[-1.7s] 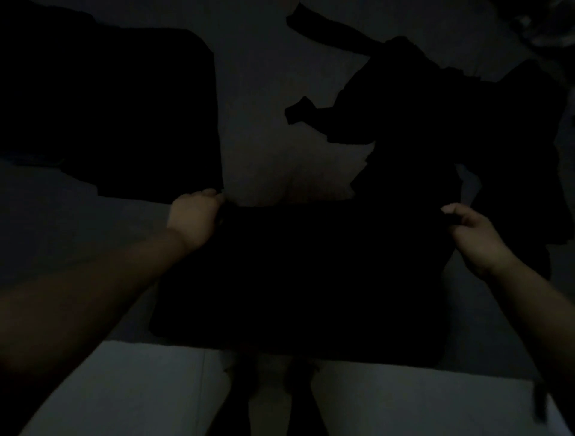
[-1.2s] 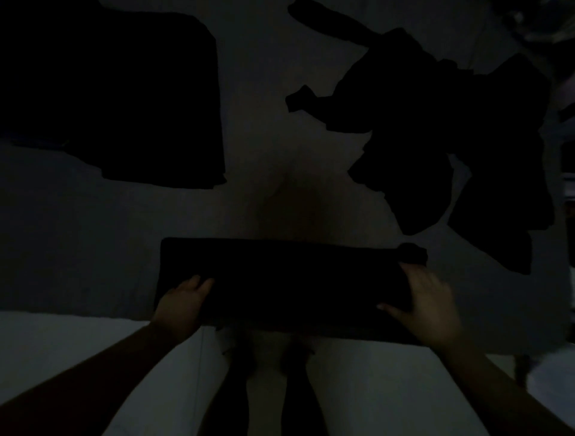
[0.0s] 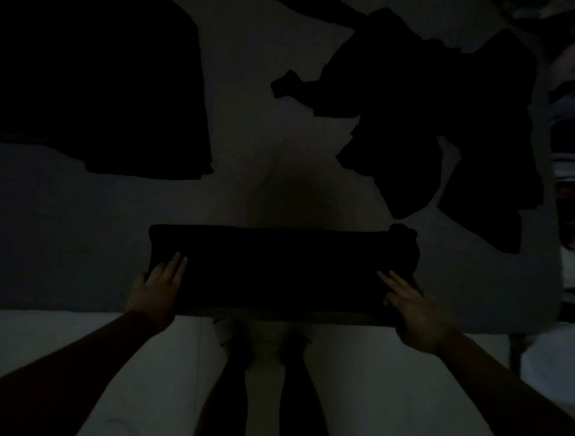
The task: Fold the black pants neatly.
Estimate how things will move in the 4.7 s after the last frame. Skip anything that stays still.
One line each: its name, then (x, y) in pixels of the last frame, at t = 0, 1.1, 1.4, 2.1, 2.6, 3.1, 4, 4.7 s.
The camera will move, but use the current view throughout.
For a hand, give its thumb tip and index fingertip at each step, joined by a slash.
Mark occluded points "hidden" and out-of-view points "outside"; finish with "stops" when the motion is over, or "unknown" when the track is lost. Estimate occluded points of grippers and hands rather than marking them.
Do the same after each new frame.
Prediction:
black garment with small white tag: (283, 270) (228, 258) (236, 264) (260, 264) (211, 267) (216, 268) outside outside
left hand: (176, 299)/(178, 251) (253, 262)/(256, 263) (258, 272)/(251, 263) (293, 277)/(287, 247) (172, 261)/(182, 265) (208, 256)/(209, 255) outside outside
right hand: (398, 324)/(384, 310) (253, 285)/(248, 278) (299, 265)/(313, 266) (328, 248)/(336, 241) (191, 284)/(199, 268) (243, 258)/(256, 247) (11, 48)/(49, 20) outside

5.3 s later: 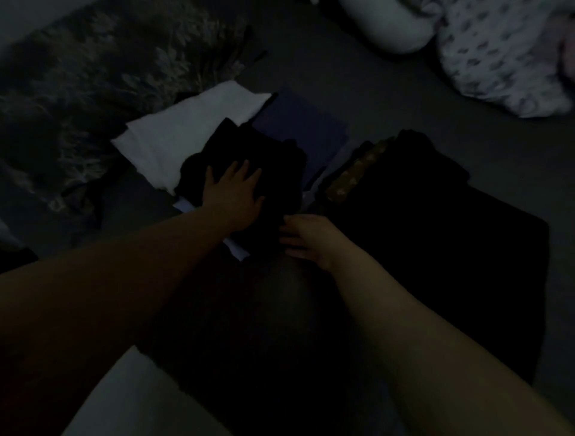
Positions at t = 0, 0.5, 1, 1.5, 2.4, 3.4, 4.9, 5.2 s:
black garment with small white tag: (247, 184) (331, 218) hidden hidden hidden hidden hidden hidden
left hand: (262, 194)/(258, 164) (509, 363)/(516, 323) outside outside outside outside outside outside
right hand: (283, 217)/(281, 219) outside outside outside outside outside outside outside

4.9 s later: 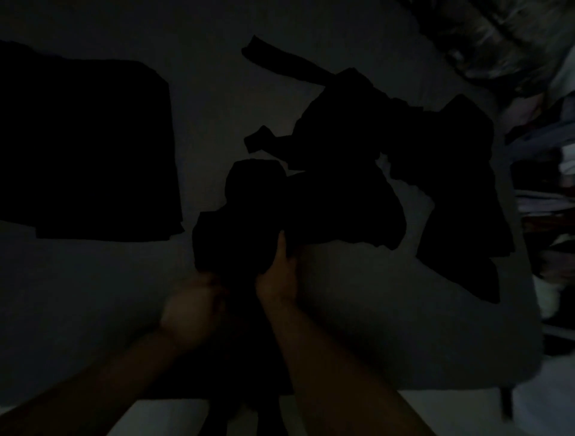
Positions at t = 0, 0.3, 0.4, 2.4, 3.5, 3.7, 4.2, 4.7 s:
black sleeved top with white label: (287, 216) (296, 236) (299, 242) (303, 241) (313, 277) (316, 279) (306, 280) (290, 280)
left hand: (237, 290)/(233, 277) (226, 254)/(209, 252) (239, 269)/(224, 264) unknown
right hand: (258, 266)/(282, 234) (277, 323)/(284, 322) (279, 350)/(281, 346) (421, 294)/(415, 299) (292, 395)/(291, 346) (252, 402)/(248, 364) (275, 333)/(272, 333) (231, 197)/(261, 173)

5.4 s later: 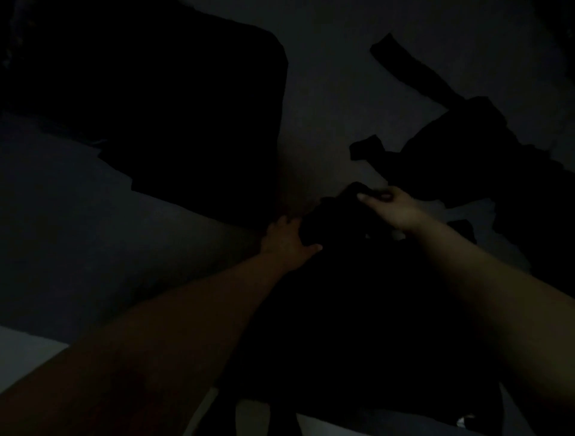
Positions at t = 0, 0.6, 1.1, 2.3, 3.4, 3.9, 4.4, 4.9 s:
black sleeved top with white label: (368, 315) (357, 312) (343, 306) (341, 286) (366, 308) (366, 313) (367, 317) (366, 306)
left hand: (320, 245)/(301, 219) (243, 235)/(233, 223) (277, 211)/(261, 203) (303, 126)/(296, 112) (276, 297)/(264, 310) unknown
right hand: (356, 196)/(371, 193) (367, 176)/(363, 173) (314, 188)/(329, 180) (345, 133)/(339, 131) (491, 350)/(491, 362) unknown

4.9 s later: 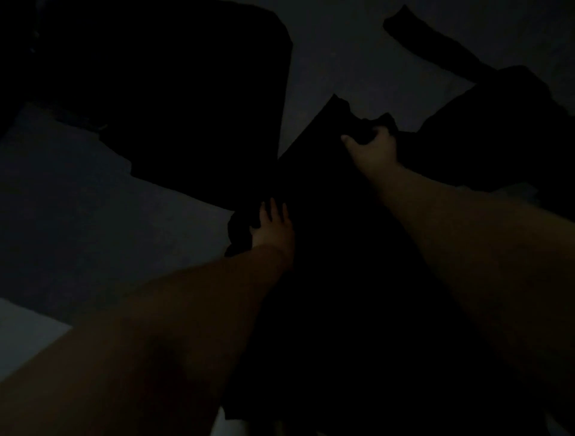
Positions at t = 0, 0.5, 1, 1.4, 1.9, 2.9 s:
black sleeved top with white label: (377, 306) (378, 318) (361, 320) (368, 324) (364, 327) (375, 329)
left hand: (291, 241)/(282, 201) (283, 232)/(280, 201) (248, 286)/(243, 226) (267, 254)/(251, 214) (237, 253)/(233, 225) (276, 247)/(266, 220)
right hand: (343, 134)/(371, 130) (328, 117)/(332, 113) (384, 345)/(362, 340) (369, 304)/(387, 292) (435, 282)/(445, 272) (373, 324)/(373, 298)

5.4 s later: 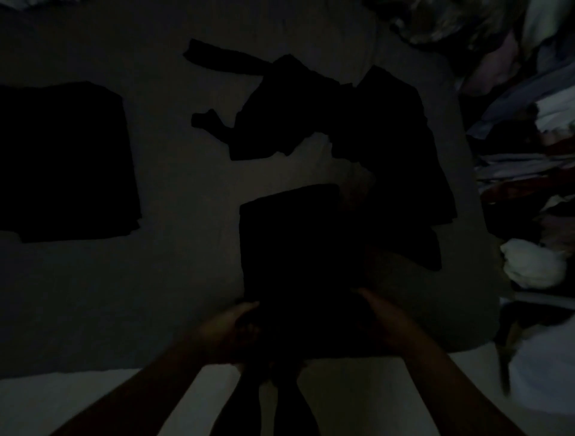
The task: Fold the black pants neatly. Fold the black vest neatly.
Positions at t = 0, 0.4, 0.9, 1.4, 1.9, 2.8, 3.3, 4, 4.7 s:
black sleeved top with white label: (305, 270) (295, 229) (294, 226) (292, 236) (249, 271) outside outside outside outside
left hand: (256, 305)/(263, 306) (227, 218)/(236, 226) (253, 222)/(252, 225) (258, 215)/(246, 227) (198, 252)/(200, 253) outside outside outside outside
right hand: (351, 291)/(347, 293) (349, 214)/(350, 219) (328, 226)/(344, 219) (310, 222)/(344, 212) (280, 252)/(295, 239) outside outside outside outside

